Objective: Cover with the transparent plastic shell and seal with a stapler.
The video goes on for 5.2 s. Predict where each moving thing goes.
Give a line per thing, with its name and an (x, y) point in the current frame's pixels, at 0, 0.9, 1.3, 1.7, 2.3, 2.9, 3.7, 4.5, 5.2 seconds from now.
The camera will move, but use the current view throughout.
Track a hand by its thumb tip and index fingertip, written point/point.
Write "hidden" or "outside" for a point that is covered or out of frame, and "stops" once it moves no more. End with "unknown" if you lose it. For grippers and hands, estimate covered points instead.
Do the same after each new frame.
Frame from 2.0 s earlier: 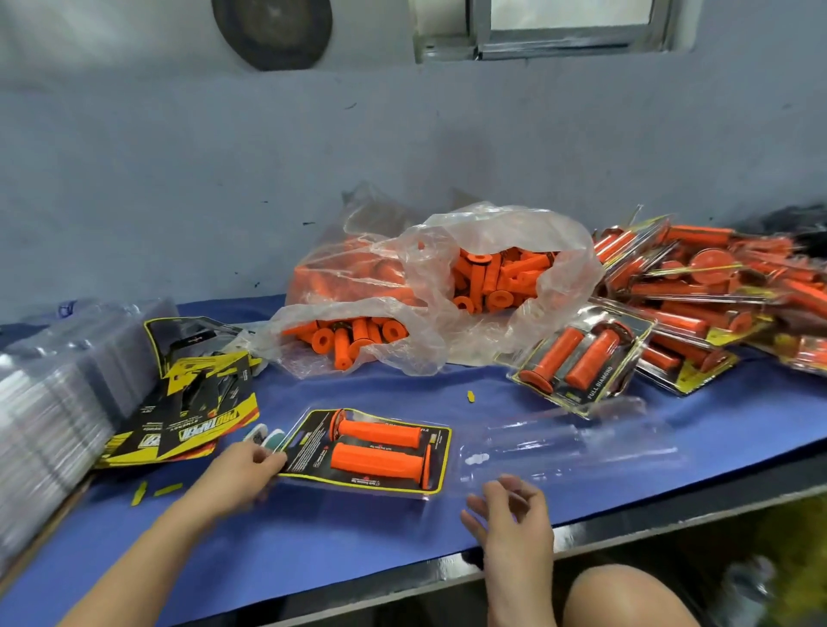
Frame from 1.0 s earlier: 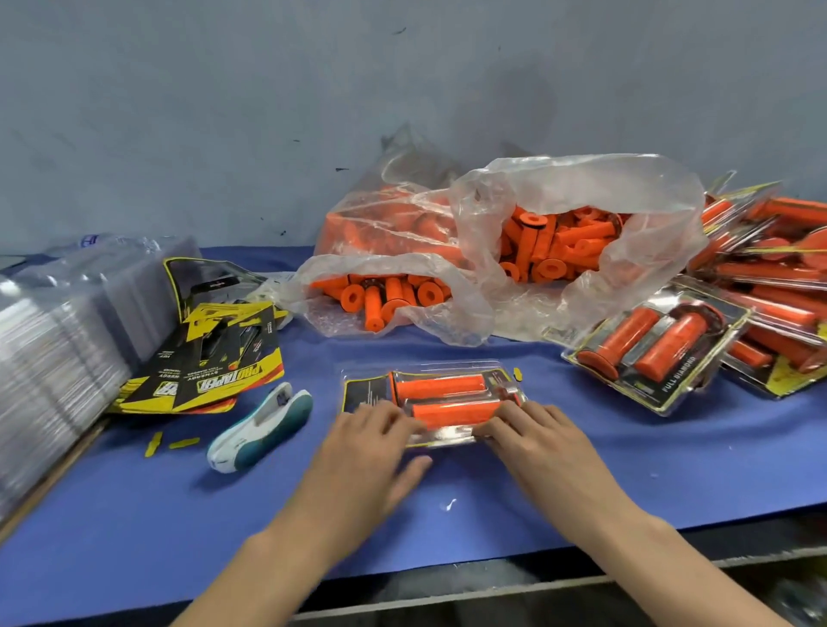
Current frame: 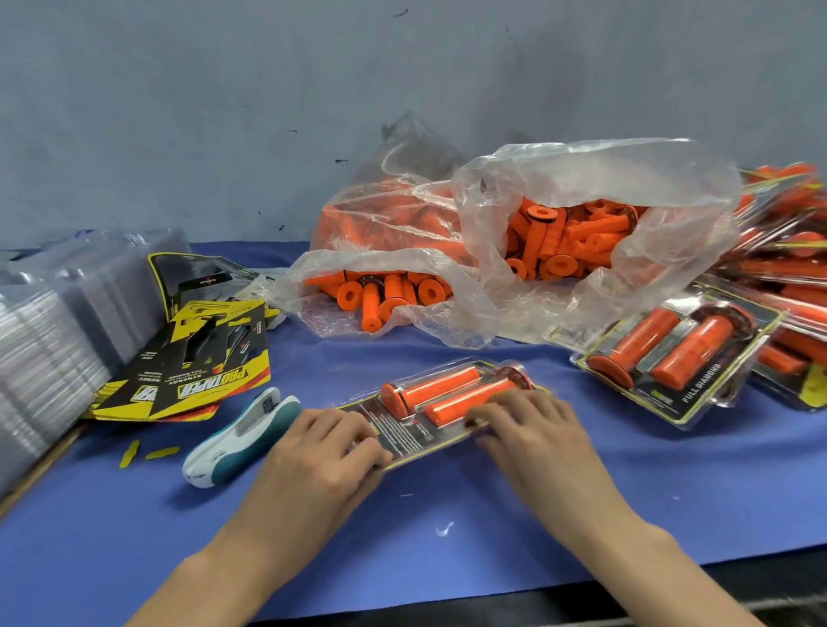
clear blister pack with two orange grips: (433, 411) (420, 407) (420, 410) (427, 404) (469, 402) (455, 421) (459, 422) (459, 429) (466, 418)
left hand: (385, 450)/(372, 462) (390, 475)/(395, 477) (428, 469)/(419, 480) (404, 436)/(403, 441) (395, 452)/(391, 462) (356, 406)/(366, 426) (360, 397)/(362, 419) (354, 409)/(344, 436) (356, 404)/(344, 427)
right hand: (486, 441)/(476, 426) (451, 479)/(448, 484) (436, 487)/(460, 490) (484, 478)/(485, 462) (464, 471)/(446, 453) (439, 477)/(433, 475) (445, 470)/(437, 472) (445, 477)/(434, 478) (440, 470)/(433, 470)

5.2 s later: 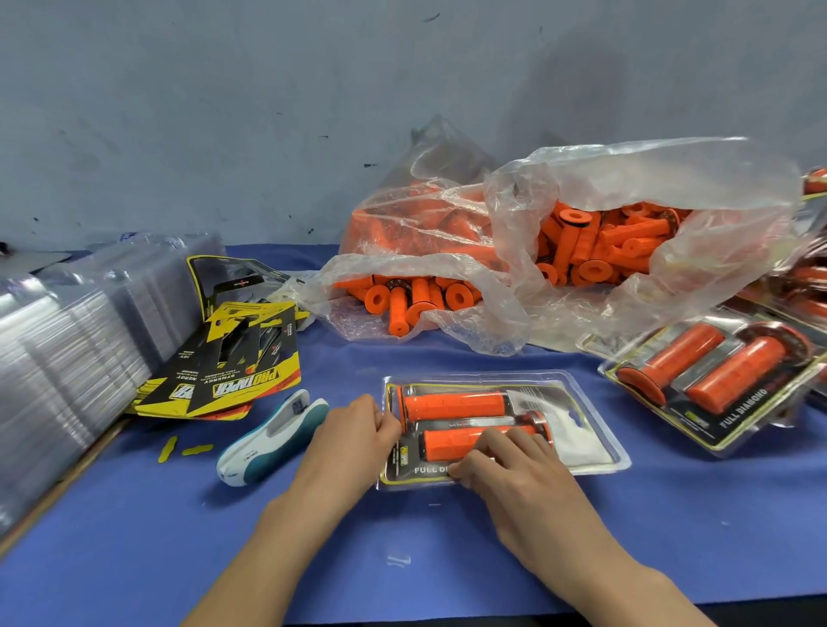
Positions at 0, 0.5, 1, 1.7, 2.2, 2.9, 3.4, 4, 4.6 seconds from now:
white and teal stapler: (270, 440) (270, 440) (292, 423) (387, 503) (407, 502) (420, 495) (422, 498) (431, 514) (293, 440)
left hand: (385, 409)/(373, 432) (387, 390)/(377, 408) (310, 435)/(278, 406) (414, 438)/(431, 488) (433, 439)/(438, 485) (445, 433)/(453, 479) (445, 435)/(452, 480) (456, 440)/(464, 484) (317, 445)/(261, 443)
right hand: (471, 481)/(463, 481) (469, 491)/(454, 486) (453, 471)/(444, 452) (452, 444)/(457, 447) (449, 446)/(453, 457) (461, 452)/(461, 461) (468, 460)/(463, 453) (458, 482)/(444, 435) (477, 475)/(450, 451)

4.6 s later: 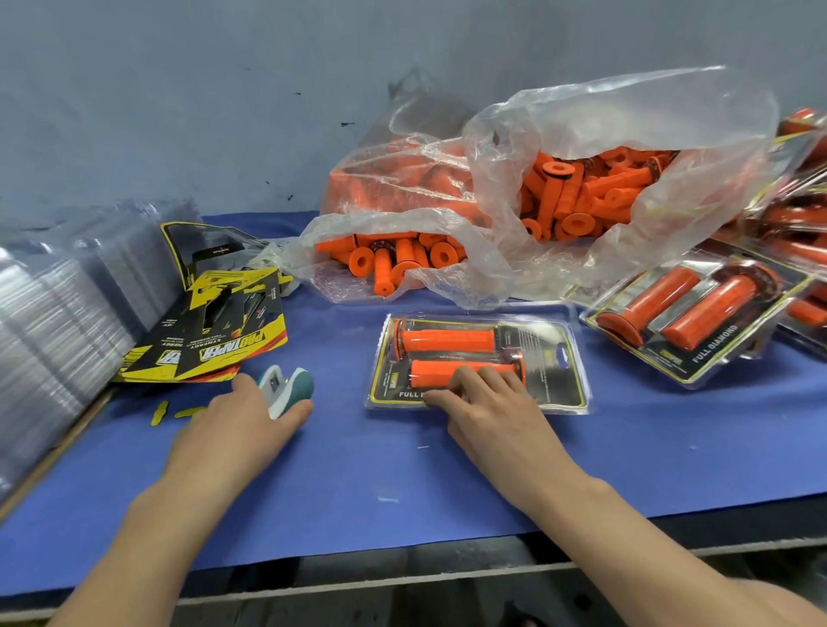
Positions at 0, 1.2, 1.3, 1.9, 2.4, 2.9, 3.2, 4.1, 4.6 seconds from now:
clear blister pack with two orange grips: (478, 363) (449, 395) (452, 401) (447, 387) (447, 365) (475, 362) stops
white and teal stapler: (282, 394) (249, 409) (249, 409) (249, 409) (249, 409) (249, 409) (249, 409) (279, 416) (343, 441)
left hand: (306, 400)/(251, 401) (422, 414)/(436, 430) (429, 415)/(442, 434) (407, 388)/(418, 398) (379, 374)/(384, 379) (375, 383)/(385, 394) (371, 380)/(383, 401) (304, 384)/(288, 409) (367, 378)/(381, 437)
right hand: (463, 419)/(436, 398) (499, 376)/(496, 357) (512, 379)/(501, 366) (470, 376)/(466, 373) (482, 405)/(476, 406) (473, 405)/(455, 381) (436, 405)/(425, 392) (438, 419)/(420, 400) (431, 407)/(416, 391)

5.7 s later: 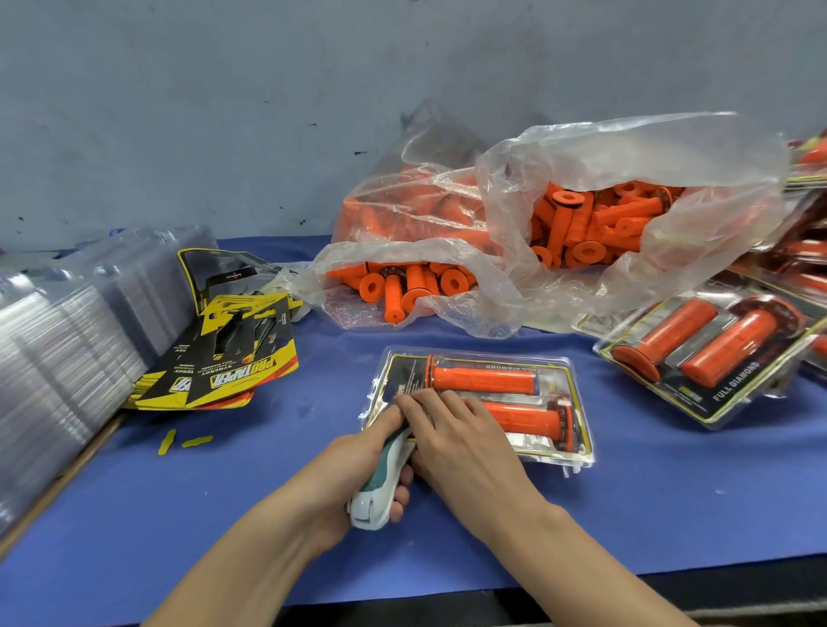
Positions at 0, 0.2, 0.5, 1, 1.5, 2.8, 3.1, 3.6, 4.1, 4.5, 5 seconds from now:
clear blister pack with two orange grips: (478, 403) (479, 407) (482, 404) (494, 401) (492, 407) (453, 419) (454, 418) (464, 386) (450, 391) (449, 392) (468, 394)
white and teal stapler: (382, 476) (380, 478) (381, 469) (265, 435) (234, 456) stops
left hand: (411, 402)/(418, 464) (411, 406)/(415, 461) (410, 397)/(421, 454) (293, 434)/(237, 433) (379, 411)/(376, 424) (369, 366)/(368, 389) (372, 344)/(357, 339) (465, 458)/(483, 444) (440, 443)/(441, 441) (433, 431)/(426, 438) (434, 440)/(419, 441)
right hand: (423, 443)/(403, 402) (416, 449)/(402, 419) (421, 443)/(404, 394) (439, 440)/(431, 436) (423, 450)/(426, 452) (548, 360)/(552, 335) (544, 400)/(540, 408) (520, 410)/(499, 422) (465, 450)/(473, 447) (459, 440)/(465, 448) (462, 452)/(459, 451)

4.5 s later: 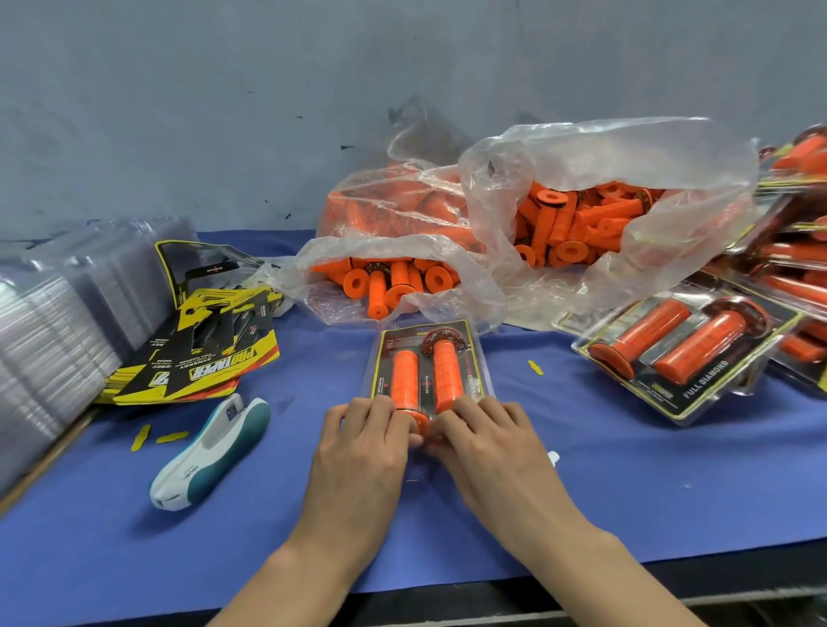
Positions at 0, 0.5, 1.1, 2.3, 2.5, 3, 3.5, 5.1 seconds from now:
clear blister pack with two orange grips: (428, 388) (446, 391) (445, 390) (465, 412) (468, 414) (456, 385) (471, 345) (792, 128)
left hand: (410, 427)/(403, 434) (411, 436)/(397, 436) (419, 449)/(401, 447) (303, 455)/(325, 454) (314, 396)/(320, 400) (372, 383)/(376, 381) (411, 322)/(408, 337) (793, 116)/(805, 115)
right hand: (436, 436)/(442, 444) (438, 448)/(436, 447) (470, 453)/(455, 445) (575, 435)/(590, 428) (591, 429)/(577, 430) (565, 370)/(568, 413) (630, 337)/(614, 356) outside

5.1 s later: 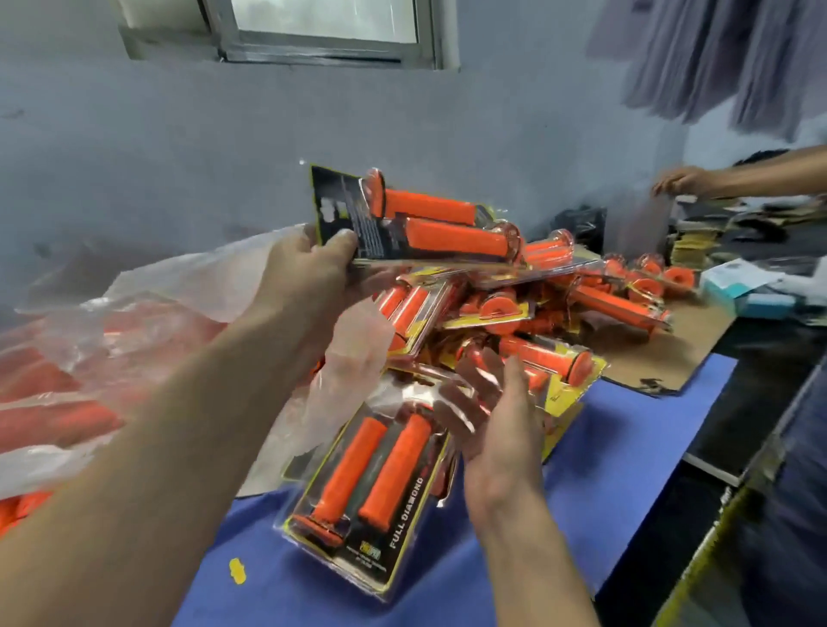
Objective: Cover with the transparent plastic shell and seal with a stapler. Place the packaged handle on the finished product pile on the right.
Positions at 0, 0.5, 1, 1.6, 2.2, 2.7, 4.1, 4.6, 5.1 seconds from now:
clear blister pack with two orange grips: (413, 226) (417, 235) (421, 244) stops
right hand: (511, 352)/(483, 348) (464, 358)/(443, 351) (401, 355)/(375, 345) outside unknown

